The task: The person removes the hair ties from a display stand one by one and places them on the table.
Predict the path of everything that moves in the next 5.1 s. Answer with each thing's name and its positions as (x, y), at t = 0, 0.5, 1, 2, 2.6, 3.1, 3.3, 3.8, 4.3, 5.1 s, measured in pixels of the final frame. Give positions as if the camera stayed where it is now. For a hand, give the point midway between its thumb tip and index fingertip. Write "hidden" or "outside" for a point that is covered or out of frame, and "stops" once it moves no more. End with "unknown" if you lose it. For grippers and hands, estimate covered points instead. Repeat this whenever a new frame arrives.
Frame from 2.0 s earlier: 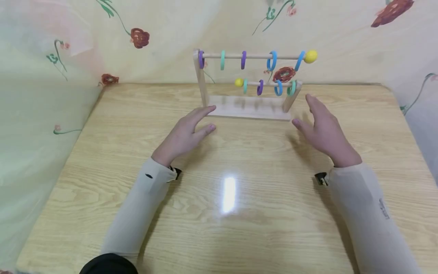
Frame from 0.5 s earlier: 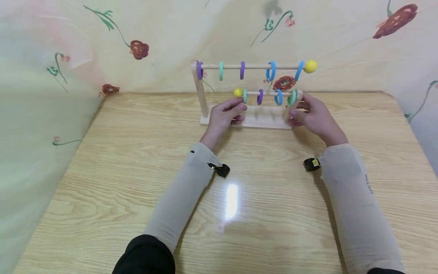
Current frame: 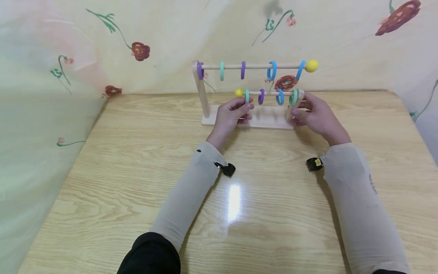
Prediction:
mint green hair tie: (247, 97) (244, 96) (241, 93) (230, 95) (225, 108) (213, 127) (212, 129) (214, 131) (215, 131) hidden
left hand: (259, 102) (253, 101) (247, 98) (235, 100) (227, 112) (216, 130) (215, 131) (218, 133) (219, 133) (253, 107)

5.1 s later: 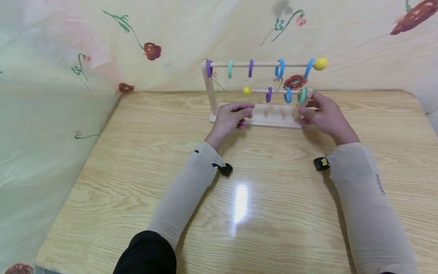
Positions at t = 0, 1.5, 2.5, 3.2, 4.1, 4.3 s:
purple hair tie: (269, 94) (267, 93) (246, 92) (238, 89) (235, 133) (234, 134)
left hand: (260, 107) (277, 99) (251, 93) (246, 93) (240, 137) (239, 138)

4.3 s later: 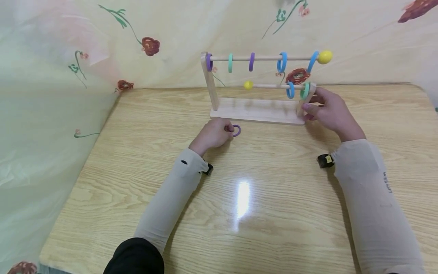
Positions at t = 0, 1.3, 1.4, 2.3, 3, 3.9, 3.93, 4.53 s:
blue hair tie: (291, 91) (291, 91) (291, 91) (292, 91) (269, 83) (241, 87) (242, 88) (249, 123)
left hand: (241, 135) (240, 105) (246, 104) (302, 99) (279, 89) (252, 91) (252, 92) (254, 128)

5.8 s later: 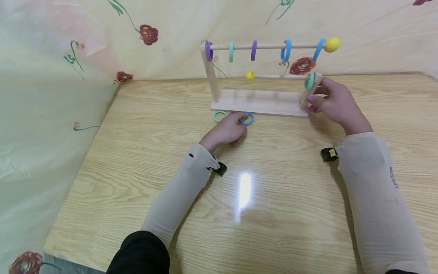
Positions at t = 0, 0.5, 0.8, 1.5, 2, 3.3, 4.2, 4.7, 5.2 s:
mint green hair tie: (309, 81) (309, 81) (309, 81) (310, 82) (308, 83) (282, 77) (249, 75) (239, 75) (254, 102)
left hand: (254, 122) (274, 108) (298, 92) (317, 92) (315, 92) (291, 85) (257, 80) (250, 80) (262, 109)

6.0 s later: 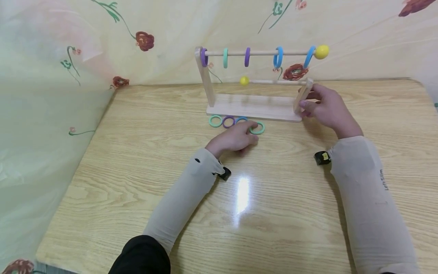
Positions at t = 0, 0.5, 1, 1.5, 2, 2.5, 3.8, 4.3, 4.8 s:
left hand: (266, 132) (265, 129) (258, 121) (229, 110) (258, 132) (258, 132) (236, 119) (238, 117) (246, 123)

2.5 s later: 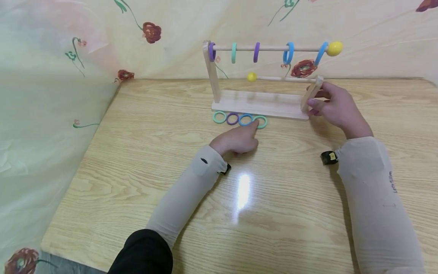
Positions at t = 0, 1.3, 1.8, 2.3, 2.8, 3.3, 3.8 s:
left hand: (263, 129) (241, 115) (244, 114) (252, 120) (251, 122) (220, 84) (221, 66)

